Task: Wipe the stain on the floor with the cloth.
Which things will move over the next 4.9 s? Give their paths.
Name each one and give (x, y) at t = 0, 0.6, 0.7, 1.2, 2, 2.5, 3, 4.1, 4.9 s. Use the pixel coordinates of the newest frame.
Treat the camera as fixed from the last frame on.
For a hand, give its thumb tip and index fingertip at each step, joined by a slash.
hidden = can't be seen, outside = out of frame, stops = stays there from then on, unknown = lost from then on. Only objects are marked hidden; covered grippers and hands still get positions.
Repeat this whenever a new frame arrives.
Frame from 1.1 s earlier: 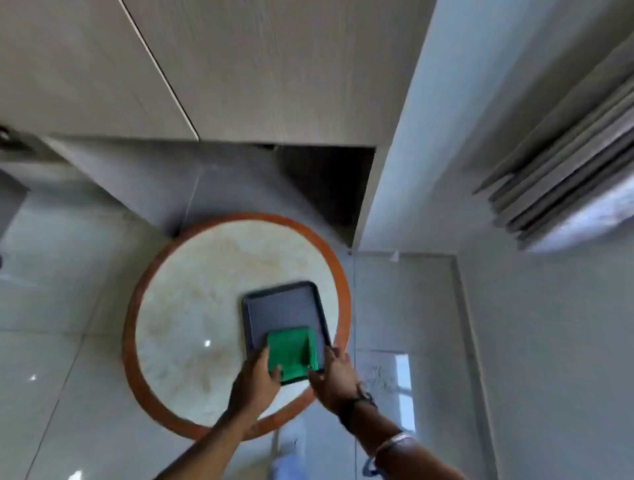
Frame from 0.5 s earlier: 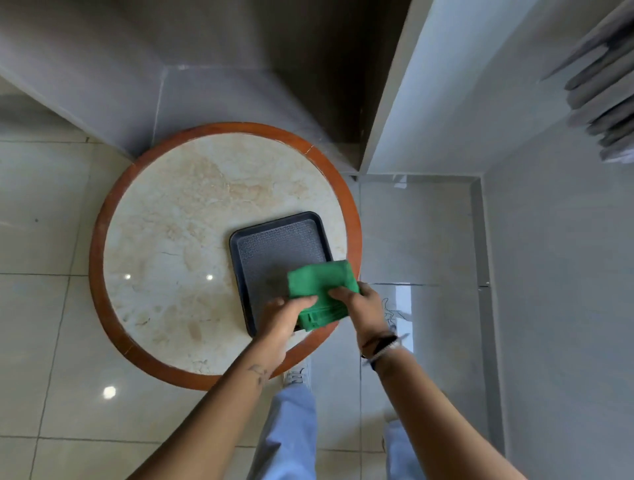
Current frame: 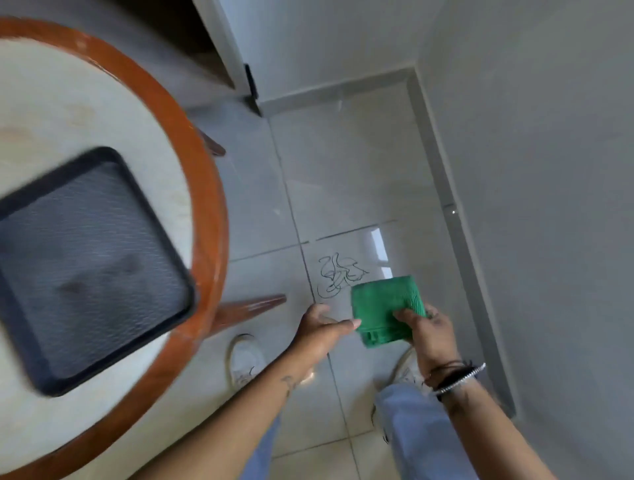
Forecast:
green folded cloth: (387, 310) (351, 287) (350, 289) (350, 302) (351, 299) (355, 266) (325, 291) (344, 284) (281, 270)
left hand: (356, 322)/(333, 306) (313, 315)/(300, 269) (311, 319)/(299, 270) (299, 319)/(298, 269) (298, 314)/(298, 269) (296, 308)/(299, 268) (295, 316)/(299, 267) (286, 302)/(296, 262) (262, 276)/(272, 278)
right hand: (396, 312)/(394, 302) (334, 310)/(350, 288) (336, 317)/(349, 293) (348, 319)/(357, 296) (345, 309)/(356, 289) (332, 288)/(349, 270) (328, 325)/(331, 303) (356, 312)/(349, 286) (315, 278)/(306, 268)

